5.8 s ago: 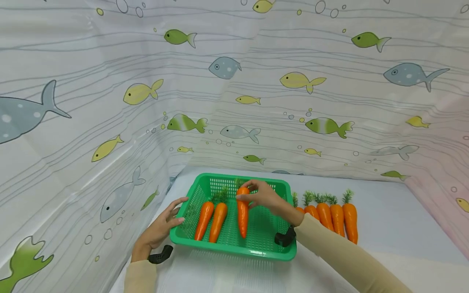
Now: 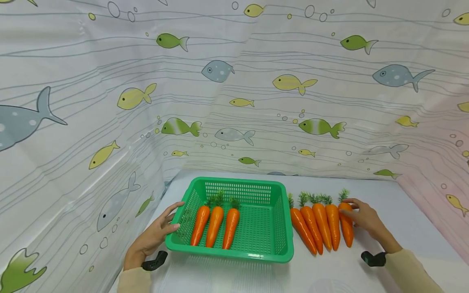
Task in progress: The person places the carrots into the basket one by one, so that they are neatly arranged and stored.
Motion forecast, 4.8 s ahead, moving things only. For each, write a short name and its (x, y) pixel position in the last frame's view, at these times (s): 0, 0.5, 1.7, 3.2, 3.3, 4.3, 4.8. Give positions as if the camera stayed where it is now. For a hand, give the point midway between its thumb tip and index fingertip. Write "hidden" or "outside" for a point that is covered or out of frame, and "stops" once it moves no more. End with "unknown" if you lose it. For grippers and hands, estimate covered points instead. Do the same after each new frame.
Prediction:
orange carrot with green top: (347, 224) (351, 227) (340, 209) (282, 208) (280, 208) (251, 217) (245, 222)
right hand: (340, 207) (345, 211) (336, 191) (276, 190) (273, 190) (242, 199) (236, 207)

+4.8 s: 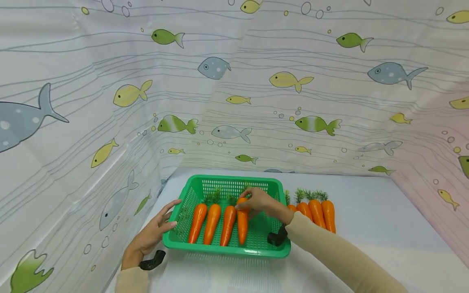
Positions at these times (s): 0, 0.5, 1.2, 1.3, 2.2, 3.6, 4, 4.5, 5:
orange carrot with green top: (329, 218) (329, 218) (329, 218) (329, 218) (329, 218) (329, 218) (331, 219) (338, 219) (341, 215)
right hand: (234, 205) (232, 209) (236, 202) (239, 197) (294, 188) (323, 205) (321, 206) (326, 206) (330, 203)

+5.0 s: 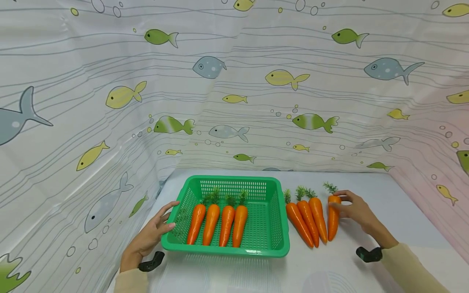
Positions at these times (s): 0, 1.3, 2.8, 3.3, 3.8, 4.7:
orange carrot with green top: (333, 217) (322, 208) (287, 204) (273, 202) (260, 205) (249, 223)
right hand: (329, 201) (317, 188) (280, 184) (264, 184) (251, 187) (243, 206)

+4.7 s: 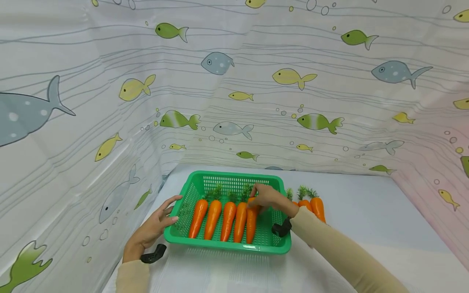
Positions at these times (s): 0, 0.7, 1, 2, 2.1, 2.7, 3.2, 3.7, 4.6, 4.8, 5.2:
orange carrot with green top: (318, 210) (318, 210) (318, 210) (318, 210) (318, 210) (318, 210) (333, 216) (334, 216) (341, 219) (348, 214) (343, 203)
right hand: (245, 203) (248, 200) (256, 192) (310, 196) (313, 197) (316, 200) (311, 204) (311, 205) (314, 202) (316, 197) (316, 192)

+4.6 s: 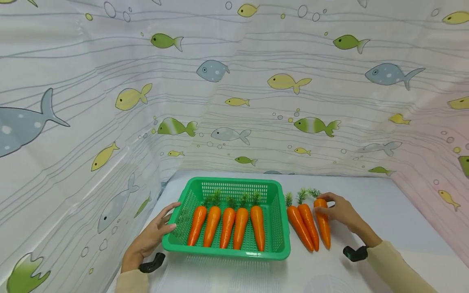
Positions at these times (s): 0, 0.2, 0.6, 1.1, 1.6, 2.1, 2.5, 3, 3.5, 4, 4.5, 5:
orange carrot with green top: (323, 222) (326, 217) (321, 209) (317, 205) (314, 206) (301, 201) (287, 199) (270, 201) (253, 205) (236, 207) (218, 212) (205, 216)
right hand: (313, 206) (315, 201) (314, 195) (314, 191) (311, 190) (300, 186) (287, 184) (270, 184) (252, 187) (231, 192) (214, 197) (201, 202)

